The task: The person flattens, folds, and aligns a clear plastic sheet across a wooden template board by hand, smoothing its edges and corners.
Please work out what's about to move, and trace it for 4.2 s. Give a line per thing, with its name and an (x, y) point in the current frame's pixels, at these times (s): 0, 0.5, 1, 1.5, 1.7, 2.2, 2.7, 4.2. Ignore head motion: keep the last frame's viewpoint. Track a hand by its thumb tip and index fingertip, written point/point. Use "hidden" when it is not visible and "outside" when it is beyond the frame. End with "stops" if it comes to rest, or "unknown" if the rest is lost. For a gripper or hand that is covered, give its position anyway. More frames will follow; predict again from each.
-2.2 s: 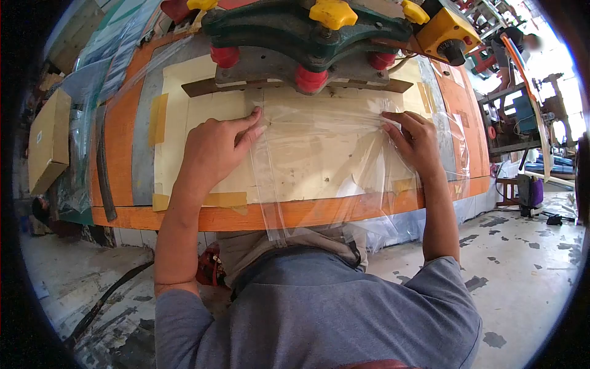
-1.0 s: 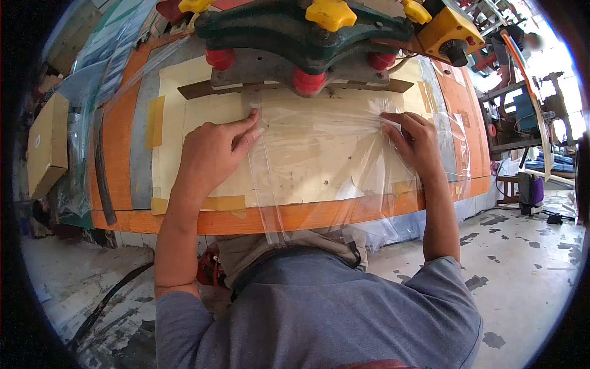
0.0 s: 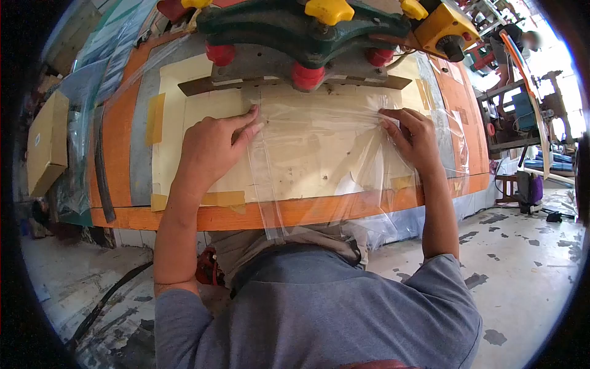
clear plastic sheet: (323, 157) (323, 157) (325, 155) (324, 153) (323, 154) (325, 155) (330, 160) (334, 225)
left hand: (257, 128)/(255, 113) (255, 121)/(252, 107) (251, 116)/(240, 95) (253, 117)/(242, 96) (253, 118)/(241, 100) (253, 114)/(235, 101) (250, 114)/(246, 116) (201, 128)/(235, 229)
right hand: (386, 123)/(385, 112) (386, 124)/(386, 114) (392, 109)/(395, 102) (394, 115)/(395, 104) (395, 119)/(395, 113) (411, 126)/(418, 123) (410, 105)/(413, 93) (408, 180)/(426, 152)

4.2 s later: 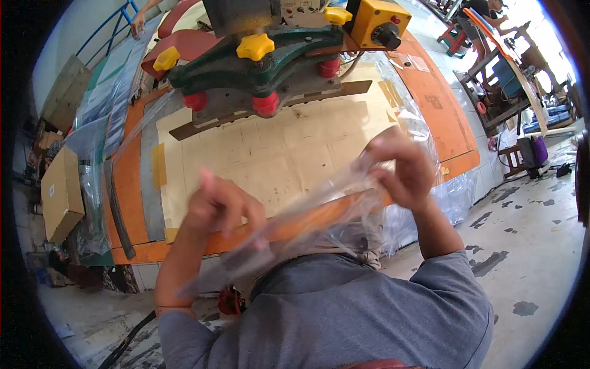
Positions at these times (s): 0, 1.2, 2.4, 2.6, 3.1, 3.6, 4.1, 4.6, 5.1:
clear plastic sheet: (300, 221) (289, 215) (363, 215) (383, 213) (404, 204) (403, 201) (406, 226) (383, 225) (335, 317)
left hand: (190, 165)/(228, 239) (180, 227)/(199, 230) (286, 258)/(310, 241) (310, 230)/(335, 236) (399, 236)/(415, 218) (401, 235)/(415, 224) (377, 256)/(389, 202) (292, 224)/(286, 213) (215, 337)/(220, 320)
right hand: (364, 173)/(367, 144) (410, 270)/(391, 246) (458, 179)/(469, 140) (470, 169)/(477, 139) (463, 240)/(467, 191) (420, 246)/(429, 222) (471, 212)/(478, 203) (521, 169)/(518, 168) (531, 250)/(528, 237)

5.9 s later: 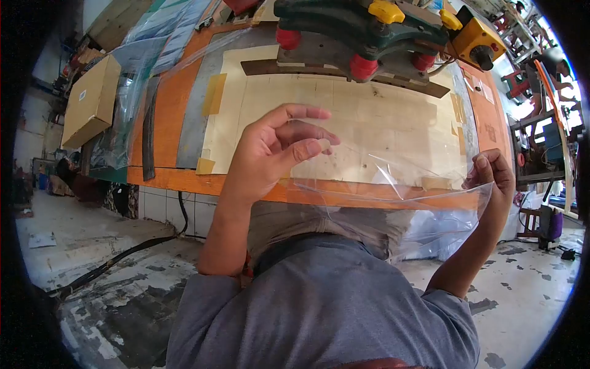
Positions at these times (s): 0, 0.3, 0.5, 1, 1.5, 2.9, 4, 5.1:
clear plastic sheet: (392, 198) (391, 196) (384, 199) (387, 208) (386, 208) (397, 210) (395, 215) (404, 208)
left hand: (322, 137)/(319, 131) (320, 124)/(319, 128) (316, 118)/(316, 130) (363, 140)/(357, 156) (361, 146)/(357, 150) (370, 148)/(360, 151) (372, 152)/(371, 150) (372, 153)/(371, 161)
right hand: (480, 155)/(476, 162) (484, 162)/(480, 167) (483, 176)/(480, 169) (420, 174)/(429, 144) (401, 143)/(417, 144) (395, 154)/(397, 160) (398, 153)/(400, 165) (414, 142)/(414, 134)

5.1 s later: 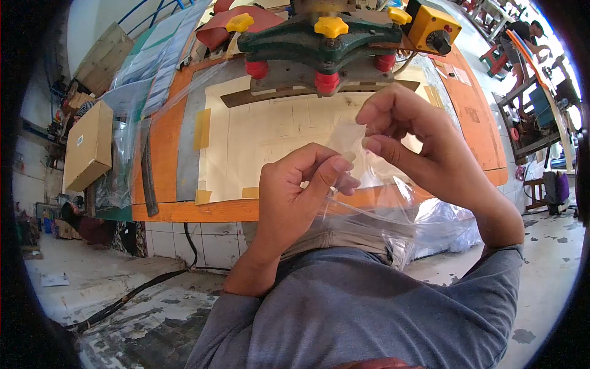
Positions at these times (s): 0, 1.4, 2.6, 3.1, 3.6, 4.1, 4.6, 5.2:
clear plastic sheet: (378, 203) (384, 200) (387, 204) (384, 202) (381, 202) (380, 203) (354, 199) (337, 195)
left hand: (339, 159)/(342, 166) (345, 161)/(350, 164) (353, 163)/(356, 163) (345, 166)/(351, 163) (336, 164)/(346, 166) (340, 167)/(344, 163) (304, 165)/(296, 124) (277, 155)/(263, 120)
right hand: (372, 140)/(373, 133) (358, 142)/(361, 127) (355, 143)/(362, 137) (355, 137)/(366, 125) (356, 138)/(353, 135) (358, 142)/(354, 138) (350, 168)/(359, 167) (362, 169)/(373, 174)

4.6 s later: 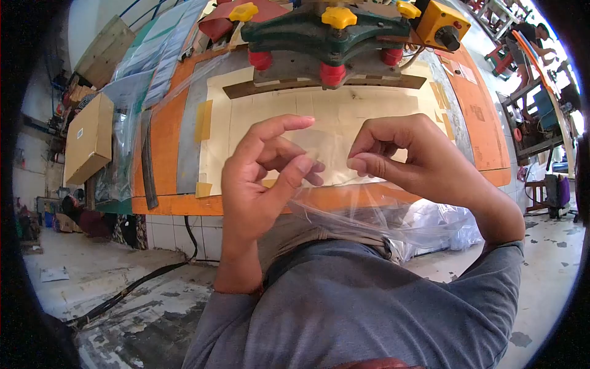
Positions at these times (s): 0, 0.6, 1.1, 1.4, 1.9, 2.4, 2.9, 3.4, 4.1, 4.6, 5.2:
clear plastic sheet: (360, 196) (342, 191) (346, 187) (342, 178) (372, 178) (355, 171) (352, 168) stops
left hand: (308, 159)/(301, 117) (281, 148)/(267, 111) (276, 144)/(264, 111) (219, 129)/(219, 119) (231, 132)/(227, 126) (278, 124)/(271, 124) (283, 131)/(293, 113) (302, 155)/(306, 132) (303, 167)/(301, 135) (294, 163)/(309, 142) (295, 160)/(300, 145)
right hand: (355, 163)/(365, 162) (368, 165)/(379, 170) (383, 163)/(395, 163) (415, 183)/(421, 181) (443, 150)/(446, 151) (412, 118)/(413, 121) (412, 106)/(410, 105) (397, 151)/(402, 136) (400, 163)/(402, 134) (400, 167)/(402, 160) (401, 165)/(403, 144)

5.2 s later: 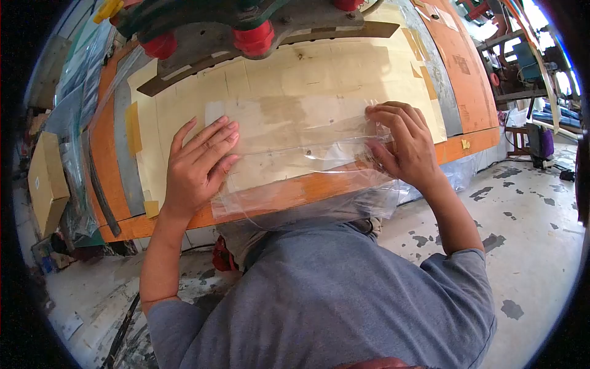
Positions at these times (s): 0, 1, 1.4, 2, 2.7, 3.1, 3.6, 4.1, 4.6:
clear plastic sheet: (304, 160) (301, 159) (293, 159) (303, 161) (305, 160) (298, 155) (308, 133) stops
left hand: (235, 156)/(237, 136) (233, 156)/(236, 136) (233, 160)/(232, 140) (233, 159)/(224, 137) (230, 160)/(232, 126) (232, 156)/(230, 118) (230, 128)/(226, 91) (231, 127)/(220, 89) (230, 127)/(217, 88)
right hand: (372, 141)/(374, 115) (377, 145)/(372, 118) (377, 145)/(377, 123) (374, 146)/(373, 112) (377, 147)/(378, 111) (381, 122)/(373, 91) (371, 75)/(362, 51) (372, 72)/(366, 50) (375, 75)/(364, 51)

